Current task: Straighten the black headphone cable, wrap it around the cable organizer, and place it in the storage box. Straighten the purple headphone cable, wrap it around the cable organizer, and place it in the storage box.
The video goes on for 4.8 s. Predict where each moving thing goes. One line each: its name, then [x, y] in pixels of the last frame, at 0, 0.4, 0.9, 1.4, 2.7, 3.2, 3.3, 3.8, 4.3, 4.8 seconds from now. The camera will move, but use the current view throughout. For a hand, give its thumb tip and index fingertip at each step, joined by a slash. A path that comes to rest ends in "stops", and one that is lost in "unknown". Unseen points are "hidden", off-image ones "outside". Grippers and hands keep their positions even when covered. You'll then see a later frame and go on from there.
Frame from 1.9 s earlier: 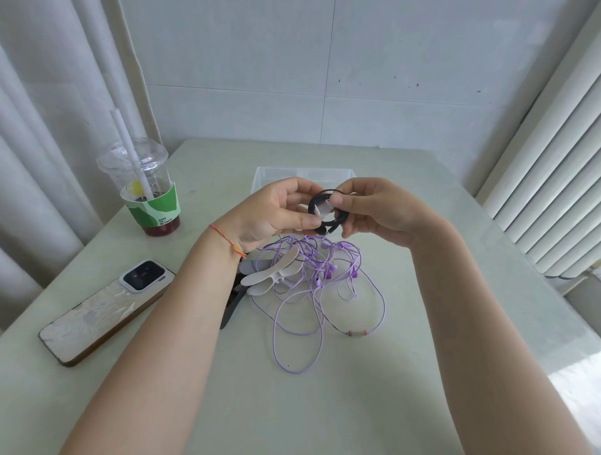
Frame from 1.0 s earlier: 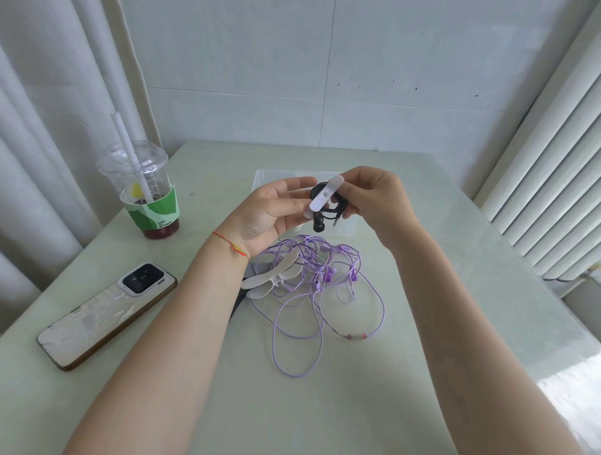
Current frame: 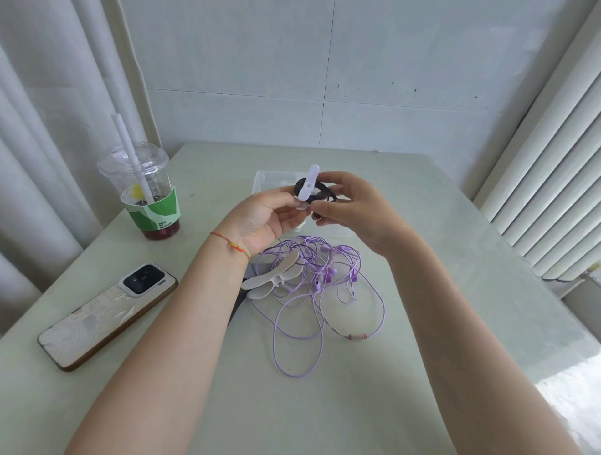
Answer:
black earphones with white cable organizer: [313, 190] [317, 194] [315, 207] [318, 189] [318, 162] [314, 206] stops
light purple earphones: [310, 283] [310, 283] [310, 283] [310, 283] [310, 283] [310, 283] [310, 283] [316, 267] [320, 251] [335, 221]
left hand: [301, 206]/[313, 193] [306, 203]/[314, 198] [300, 207]/[303, 191] [303, 198]/[307, 185] [271, 177]/[277, 166] [268, 191]/[282, 185] [267, 190]/[280, 186] [316, 252]/[315, 242] [322, 229]/[321, 227] [243, 170]/[250, 189]
right hand: [314, 207]/[314, 181] [323, 211]/[317, 183] [326, 200]/[324, 198] [331, 182]/[330, 183] [336, 160]/[339, 166] [337, 190]/[341, 192] [343, 187]/[343, 189] [321, 250]/[321, 240] [335, 198]/[331, 190] [358, 203]/[359, 211]

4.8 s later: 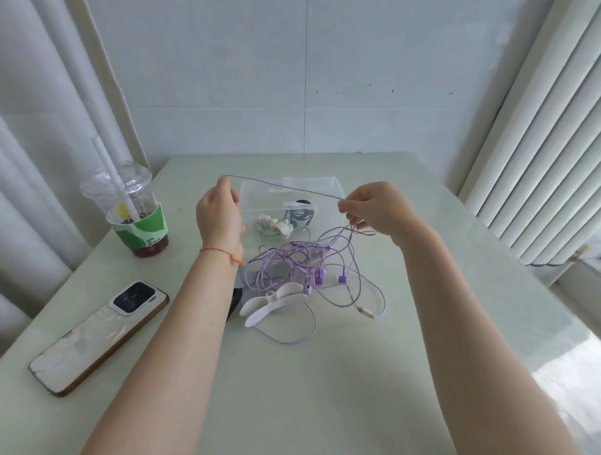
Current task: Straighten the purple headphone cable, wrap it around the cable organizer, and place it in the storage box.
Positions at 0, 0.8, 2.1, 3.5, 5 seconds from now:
light purple earphones: [319, 225] [321, 225] [314, 231] [300, 214] [313, 212]
left hand: [226, 181]/[234, 200] [290, 220]/[282, 228] [299, 205]/[308, 211] [290, 184]/[308, 180] [296, 222]/[282, 239]
right hand: [342, 205]/[343, 213] [348, 194]/[346, 206] [310, 202]/[309, 207] [309, 210]/[301, 218] [327, 207]/[327, 175]

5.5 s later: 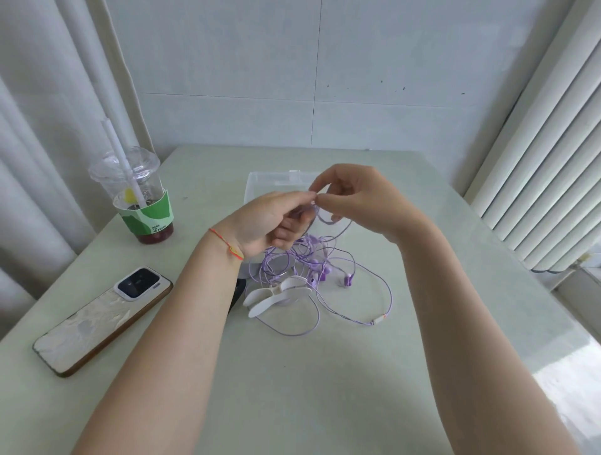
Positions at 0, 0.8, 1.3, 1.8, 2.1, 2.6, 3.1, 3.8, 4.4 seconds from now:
light purple earphones: [317, 214] [308, 205] [315, 214] [331, 205] [352, 213] [308, 219] [312, 204] [321, 194] [318, 221]
left hand: [316, 193]/[304, 218] [292, 174]/[299, 170] [260, 188]/[274, 194] [293, 197]/[272, 220] [275, 216]/[256, 229] [318, 201]/[294, 223] [305, 186]/[319, 194] [291, 201]/[297, 213] [320, 218]/[315, 235]
right hand: [321, 200]/[313, 194] [330, 229]/[317, 241] [329, 220]/[344, 237] [368, 180]/[360, 194] [412, 200]/[407, 206] [320, 223]/[309, 214] [317, 190]/[320, 210] [339, 183]/[337, 201] [346, 189]/[326, 185]

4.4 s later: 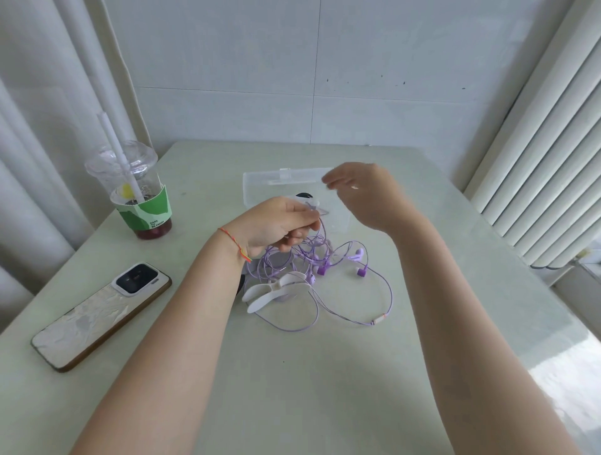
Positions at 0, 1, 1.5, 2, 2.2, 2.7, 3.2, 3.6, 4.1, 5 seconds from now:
light purple earphones: [317, 216] [329, 206] [310, 213] [299, 182] [309, 198] [293, 208] [303, 198] [289, 174] [298, 200] [303, 188]
left hand: [319, 213]/[314, 230] [305, 203]/[284, 218] [317, 196]/[303, 216] [291, 165]/[307, 160] [301, 187]/[312, 193] [273, 176]/[267, 198] [304, 173]/[300, 198] [229, 158]/[244, 178] [287, 179]/[285, 196] [306, 173]/[312, 189]
right hand: [345, 184]/[325, 180] [387, 207]/[373, 206] [329, 207]/[310, 205] [319, 220]/[311, 233] [324, 210]/[321, 215] [359, 210]/[341, 207] [307, 202]/[301, 183] [350, 180]/[347, 184] [372, 205]/[357, 199] [307, 208]/[310, 219]

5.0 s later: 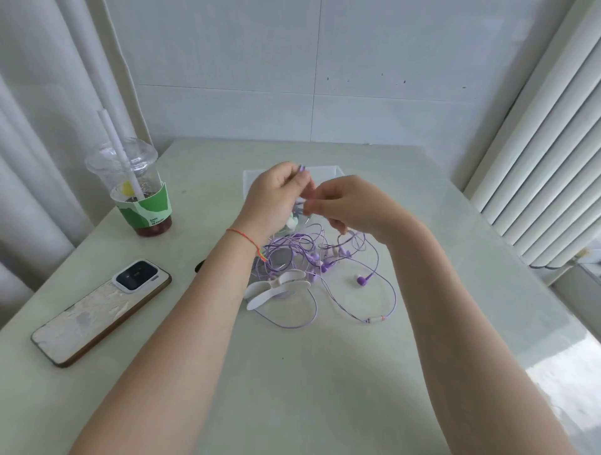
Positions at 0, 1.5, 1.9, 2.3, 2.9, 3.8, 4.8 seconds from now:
light purple earphones: [302, 186] [296, 181] [265, 163] [295, 186] [271, 179] [284, 166] [285, 197]
left hand: [306, 171]/[312, 186] [315, 180]/[304, 191] [250, 155]/[238, 178] [311, 188]/[301, 196] [260, 168]/[243, 186] [268, 166]/[259, 182] [282, 172]/[295, 177]
right hand: [306, 206]/[310, 217] [327, 203]/[312, 190] [380, 179]/[366, 183] [328, 202]/[329, 179] [363, 214]/[356, 226] [363, 170]/[351, 172] [320, 199]/[321, 202]

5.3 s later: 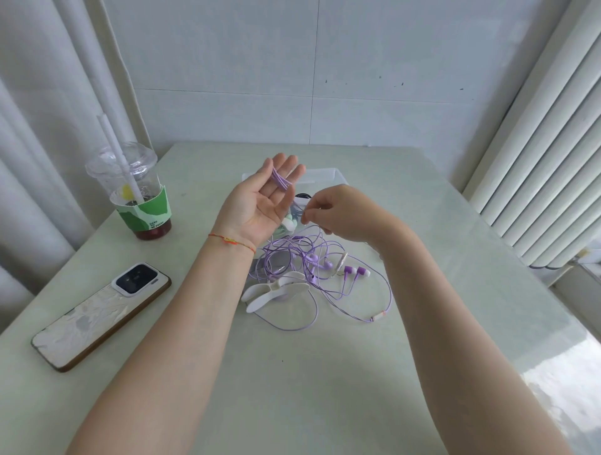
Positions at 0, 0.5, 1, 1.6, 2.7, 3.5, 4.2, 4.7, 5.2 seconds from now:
light purple earphones: [282, 182] [301, 208] [312, 202] [301, 203] [296, 196] [299, 191] [309, 180] [287, 213] [302, 226]
white cable organizer clip: [274, 291] [274, 291] [274, 291] [274, 291] [274, 291] [274, 291] [274, 291] [274, 291] [282, 280]
left hand: [274, 161]/[288, 159] [312, 185]/[318, 207] [316, 211]/[329, 203] [294, 183]/[299, 197] [303, 183]/[311, 188] [284, 172]/[291, 181] [290, 174]/[304, 180] [268, 212]/[275, 226] [277, 284]/[278, 262]
right hand: [310, 213]/[306, 221] [304, 184]/[318, 198] [319, 183]/[320, 188] [322, 179]/[315, 185] [316, 204]/[313, 212] [309, 184]/[300, 185] [317, 174]/[313, 167] [295, 202]/[286, 198] [313, 216]/[305, 212]

